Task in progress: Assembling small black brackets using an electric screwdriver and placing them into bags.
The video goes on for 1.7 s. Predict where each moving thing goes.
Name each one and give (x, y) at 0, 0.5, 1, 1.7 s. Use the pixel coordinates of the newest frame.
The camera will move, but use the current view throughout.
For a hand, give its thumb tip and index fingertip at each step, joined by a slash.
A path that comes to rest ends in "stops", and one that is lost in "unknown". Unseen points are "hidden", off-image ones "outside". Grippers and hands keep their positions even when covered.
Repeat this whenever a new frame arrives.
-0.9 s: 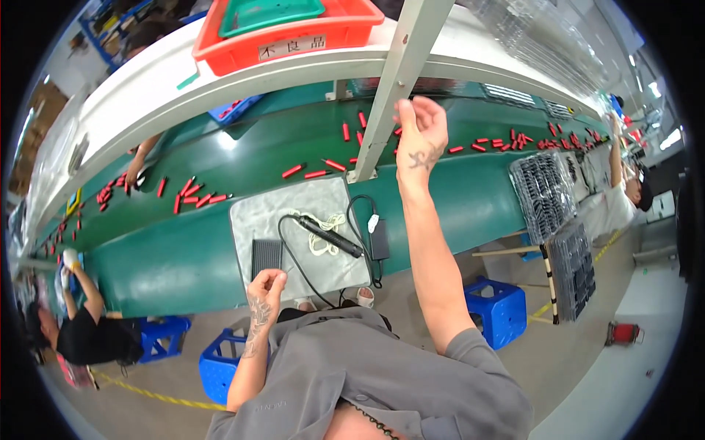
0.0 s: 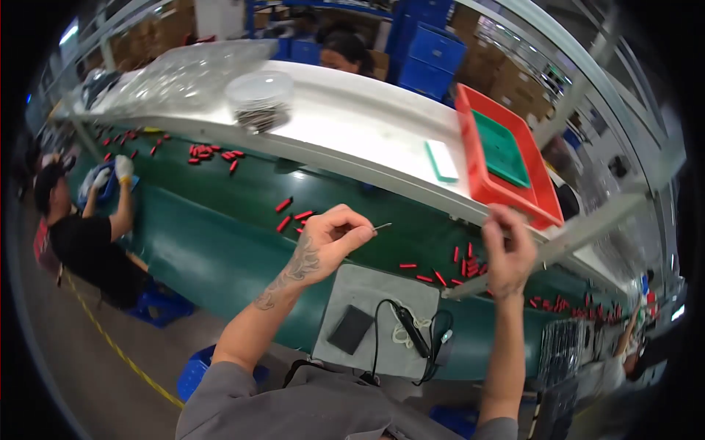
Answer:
thin metal screwdriver bit: (382, 227) (330, 133) hidden hidden
left hand: (362, 234)/(365, 235) (286, 99)/(254, 60) (295, 98)/(281, 76) (331, 91)/(302, 69)
right hand: (481, 230)/(487, 210) (337, 117)/(326, 129) (284, 120)/(283, 129) (302, 108)/(300, 111)

